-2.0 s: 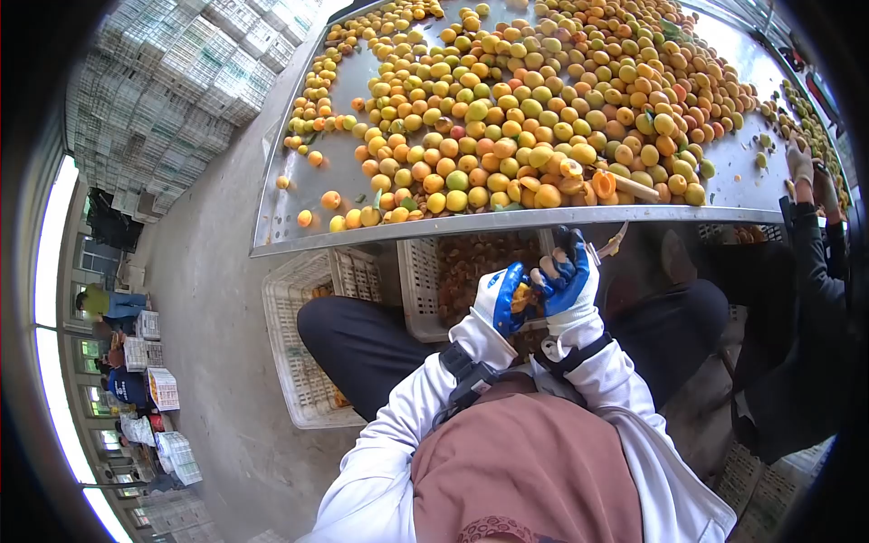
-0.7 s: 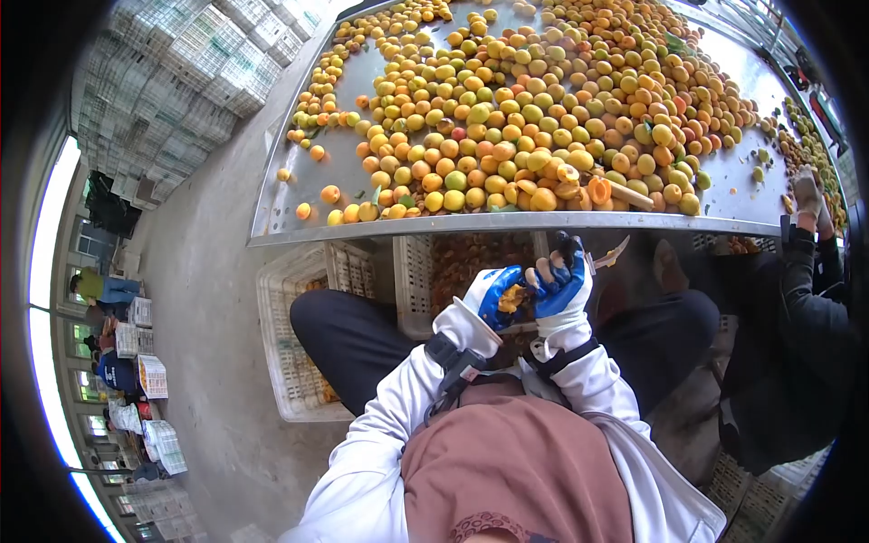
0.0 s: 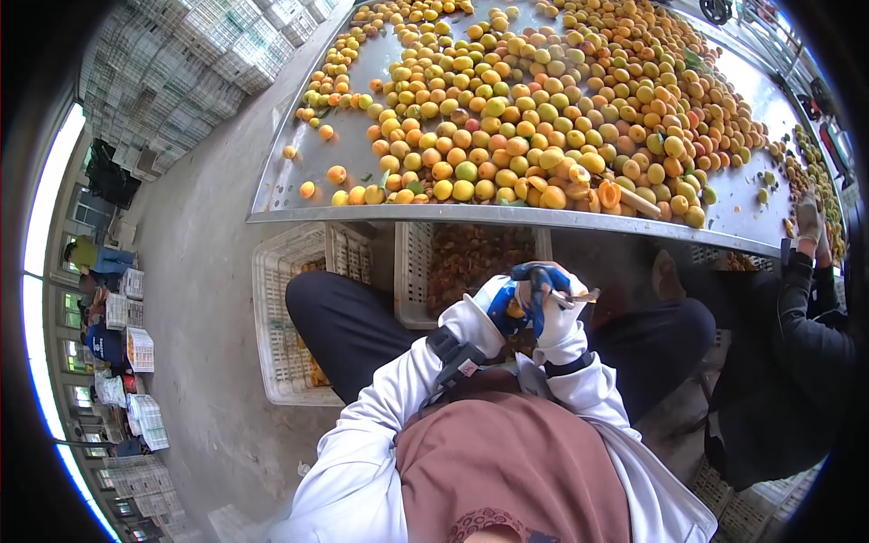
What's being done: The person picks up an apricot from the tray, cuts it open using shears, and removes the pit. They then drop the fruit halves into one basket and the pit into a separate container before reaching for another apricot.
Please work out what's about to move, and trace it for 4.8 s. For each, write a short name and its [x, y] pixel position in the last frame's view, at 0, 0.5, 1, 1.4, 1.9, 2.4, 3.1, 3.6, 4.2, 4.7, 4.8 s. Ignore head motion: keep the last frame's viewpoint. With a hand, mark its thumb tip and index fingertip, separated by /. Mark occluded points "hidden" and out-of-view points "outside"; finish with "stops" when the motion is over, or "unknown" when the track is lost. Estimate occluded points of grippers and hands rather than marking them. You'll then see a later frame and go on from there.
curved-blade shears: [565, 295] [570, 254] [579, 255] [582, 261] [590, 273] [591, 276] [598, 269] [604, 271] [610, 281] stops
cut apricot: [516, 308] [516, 310] [520, 308] [520, 312] [525, 317] [527, 317] [534, 300] [535, 304] [542, 292] [545, 300] [544, 302]
left hand: [544, 310]/[550, 295] [528, 298]/[528, 294] [523, 286]/[526, 294] [525, 280]/[529, 295] [528, 288]/[533, 302] [531, 290]/[533, 304] [526, 275]/[532, 286] [530, 280]/[549, 285] [529, 262]/[546, 282] [537, 274]/[546, 282] [543, 283]/[544, 290]
right hand: [542, 273]/[524, 268] [556, 245]/[539, 249] [566, 243]/[553, 244] [570, 247]/[554, 247] [579, 261]/[565, 256] [581, 264]/[571, 285] [589, 253]/[572, 251] [592, 255]/[576, 254] [599, 266]/[588, 258] [598, 264]/[582, 255] [607, 260]/[590, 252]

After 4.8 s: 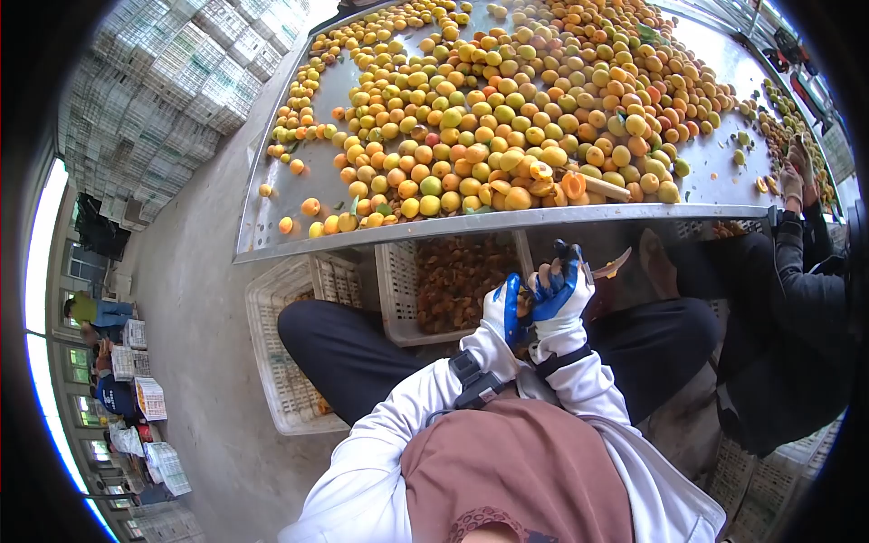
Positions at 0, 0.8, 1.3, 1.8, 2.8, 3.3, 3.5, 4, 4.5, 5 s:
curved-blade shears: [588, 269] [577, 268] [563, 269] [508, 281] [562, 278] [536, 288] [548, 290] [576, 286] [538, 295] [534, 282]
cut apricot: [523, 303] [507, 301] [459, 275] [417, 266] [274, 223] [284, 237] [281, 239] [277, 245] [250, 230] [280, 222]
left hand: [521, 285]/[524, 291] [509, 281]/[512, 290] [445, 256]/[463, 266] [432, 270]/[415, 248] [284, 215]/[283, 213] [278, 222]/[281, 220] [276, 224]/[279, 223] [270, 227]/[273, 229] [238, 216]/[243, 213] [271, 204]/[284, 210]
right hand: [579, 252]/[560, 247] [566, 256]/[552, 255] [552, 256]/[539, 256] [509, 299]/[517, 283] [573, 275]/[573, 271] [532, 292]/[539, 295] [545, 289]/[552, 297] [580, 287]/[587, 281] [546, 308]/[540, 301] [542, 299]/[541, 298]

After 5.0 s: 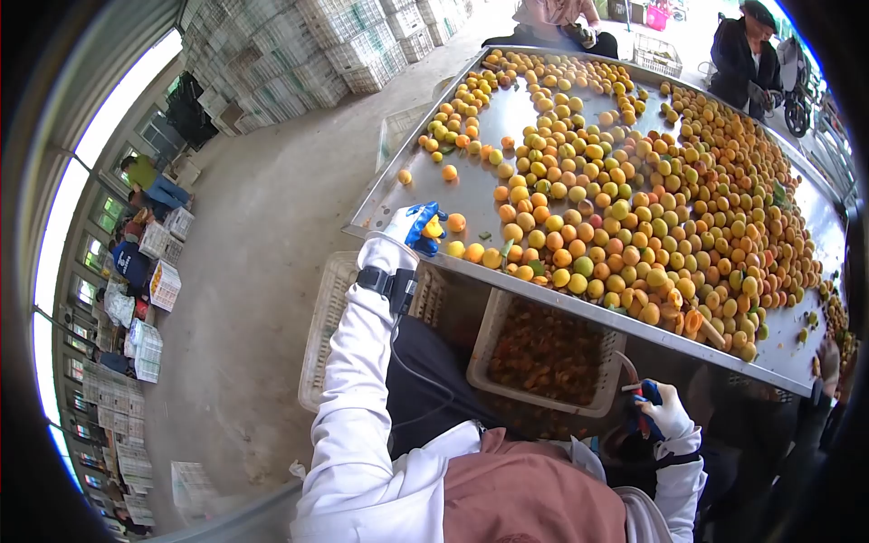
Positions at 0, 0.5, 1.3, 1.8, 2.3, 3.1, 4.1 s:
curved-blade shears: [637, 390] [640, 389] [639, 369] [634, 350] [638, 358] [647, 352] [648, 351]
cut apricot: [432, 227] [361, 289] hidden hidden hidden hidden hidden
orange apricot: [456, 221] [456, 221] [494, 206] [624, 298] [642, 314] [656, 332] [657, 330]
left hand: [433, 205]/[440, 217] [366, 263]/[356, 252] [507, 214]/[502, 197] [623, 307]/[631, 281] [648, 324]/[651, 297] [663, 328]/[668, 332] [676, 338]/[663, 342]
right hand: [637, 405]/[635, 403] [639, 406]/[639, 399] [636, 384]/[635, 382] [623, 369]/[622, 363] [629, 373]/[628, 369] [633, 362]/[636, 351] [636, 364]/[633, 350]

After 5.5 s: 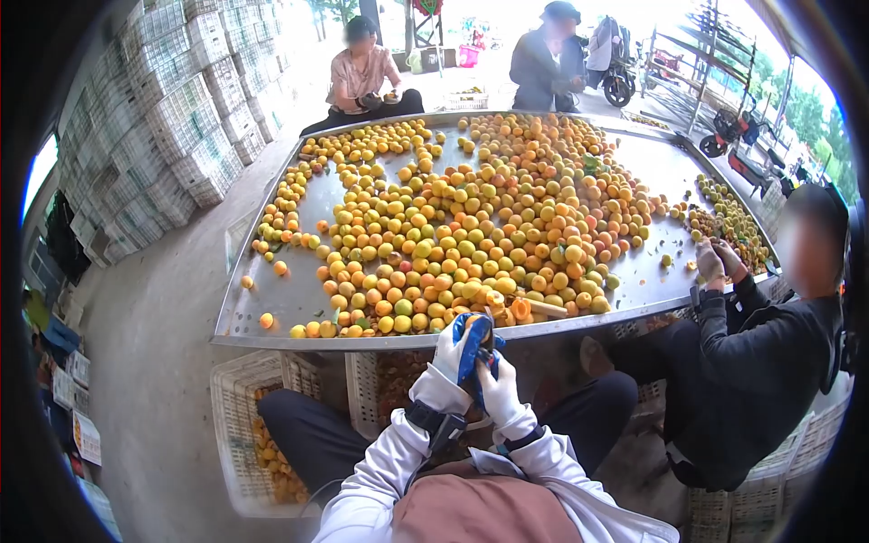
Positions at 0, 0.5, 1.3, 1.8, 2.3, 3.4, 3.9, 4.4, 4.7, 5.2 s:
curved-blade shears: [490, 346] [509, 315] [499, 300] [483, 325] [489, 303] [515, 294] [514, 301] [512, 306] [523, 299] [569, 294]
orange apricot: [475, 327] [484, 334] [482, 308] [467, 329] [461, 334] [320, 317] [276, 345] [457, 312] [488, 307] [481, 332]
left hand: [479, 319]/[484, 323] [484, 345]/[480, 312] [476, 307]/[480, 288] [467, 326]/[475, 325] [459, 323]/[470, 315] [320, 319]/[312, 307] [265, 330]/[276, 322] [446, 300]/[458, 295] [473, 298]/[490, 291] [472, 317]/[483, 317]
right hand: [477, 357]/[471, 352] [498, 323]/[488, 319] [473, 309]/[481, 298] [461, 327]/[474, 316] [473, 313]/[474, 310] [516, 289]/[500, 297] [513, 289]/[497, 285] [492, 310]/[496, 307] [500, 311]/[502, 296] [556, 286]/[540, 292]

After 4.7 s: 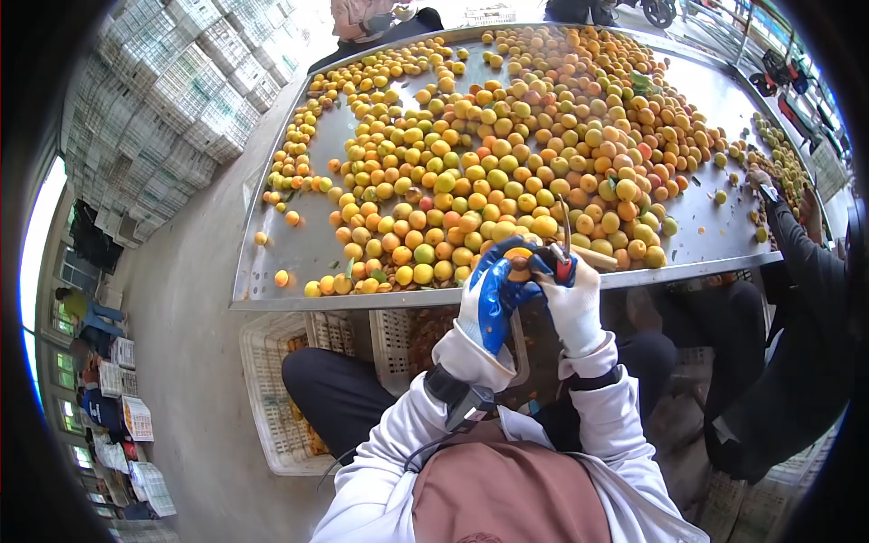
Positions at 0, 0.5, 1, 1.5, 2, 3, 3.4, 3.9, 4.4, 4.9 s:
curved-blade shears: [565, 255] [624, 258] [639, 283] [588, 316] [632, 270] [512, 315] [590, 284] [629, 276] [622, 269] [648, 280]
orange apricot: [519, 265] [511, 294] [545, 304] [546, 308] [547, 311] [496, 296] [495, 241] hidden hidden hidden
orange apricot half: [561, 257] [561, 257] [561, 257] [561, 257] [561, 257] [561, 257] [561, 257] [569, 256] [565, 262] [526, 249]
left hand: [500, 254]/[522, 243] [500, 275]/[514, 274] [534, 286]/[552, 281] [530, 286]/[542, 285] [555, 300]/[551, 288] [485, 292]/[508, 288] [494, 232]/[499, 226] [567, 256]/[561, 247] [542, 262]/[565, 248] [566, 274]/[579, 269]
right hand: [534, 271]/[538, 250] [608, 247]/[587, 252] [601, 270]/[601, 257] [549, 303]/[557, 290] [623, 252]/[606, 268] [498, 323]/[501, 304] [569, 282]/[571, 278] [612, 269]/[606, 266] [601, 260]/[599, 255] [632, 270]/[626, 265]

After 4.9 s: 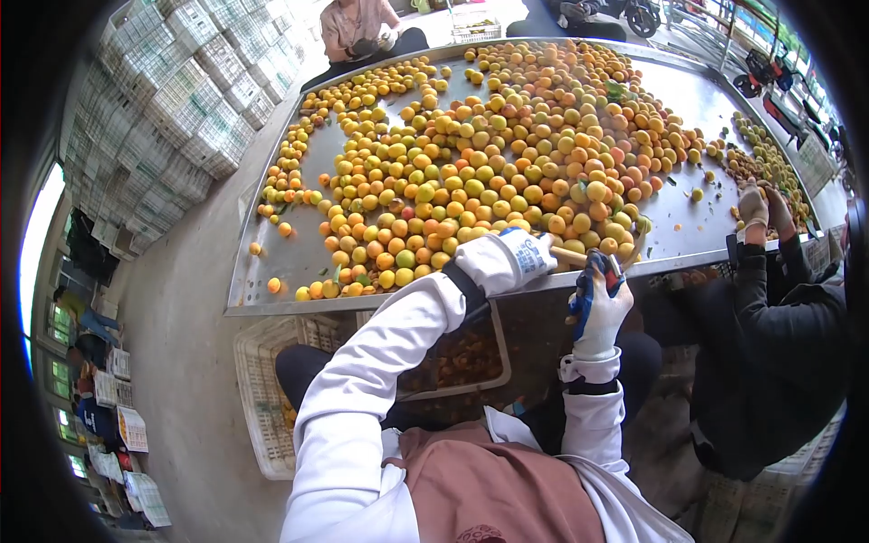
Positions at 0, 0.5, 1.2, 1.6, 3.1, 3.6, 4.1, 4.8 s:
curved-blade shears: [612, 270] [590, 265] [555, 261] [557, 267] [561, 271] [596, 277] [588, 307] [580, 274]
orange apricot half: [493, 246] [451, 234] hidden hidden hidden hidden hidden hidden
yellow split apricot: hidden hidden hidden hidden [473, 236] [505, 303] [520, 313] [508, 322]
left hand: [534, 270]/[548, 265] [470, 252]/[472, 222] [270, 336]/[257, 311] [464, 274]/[473, 252] [477, 244]/[481, 241] [506, 299]/[517, 293] [508, 299]/[519, 309] [498, 305]/[507, 312]
right hand: [595, 260]/[591, 257] [574, 259]/[572, 256] [538, 260]/[548, 252] [541, 267]/[553, 262] [544, 271]/[550, 263] [586, 265]/[564, 283] [564, 285]/[552, 290] [570, 257]/[558, 283]

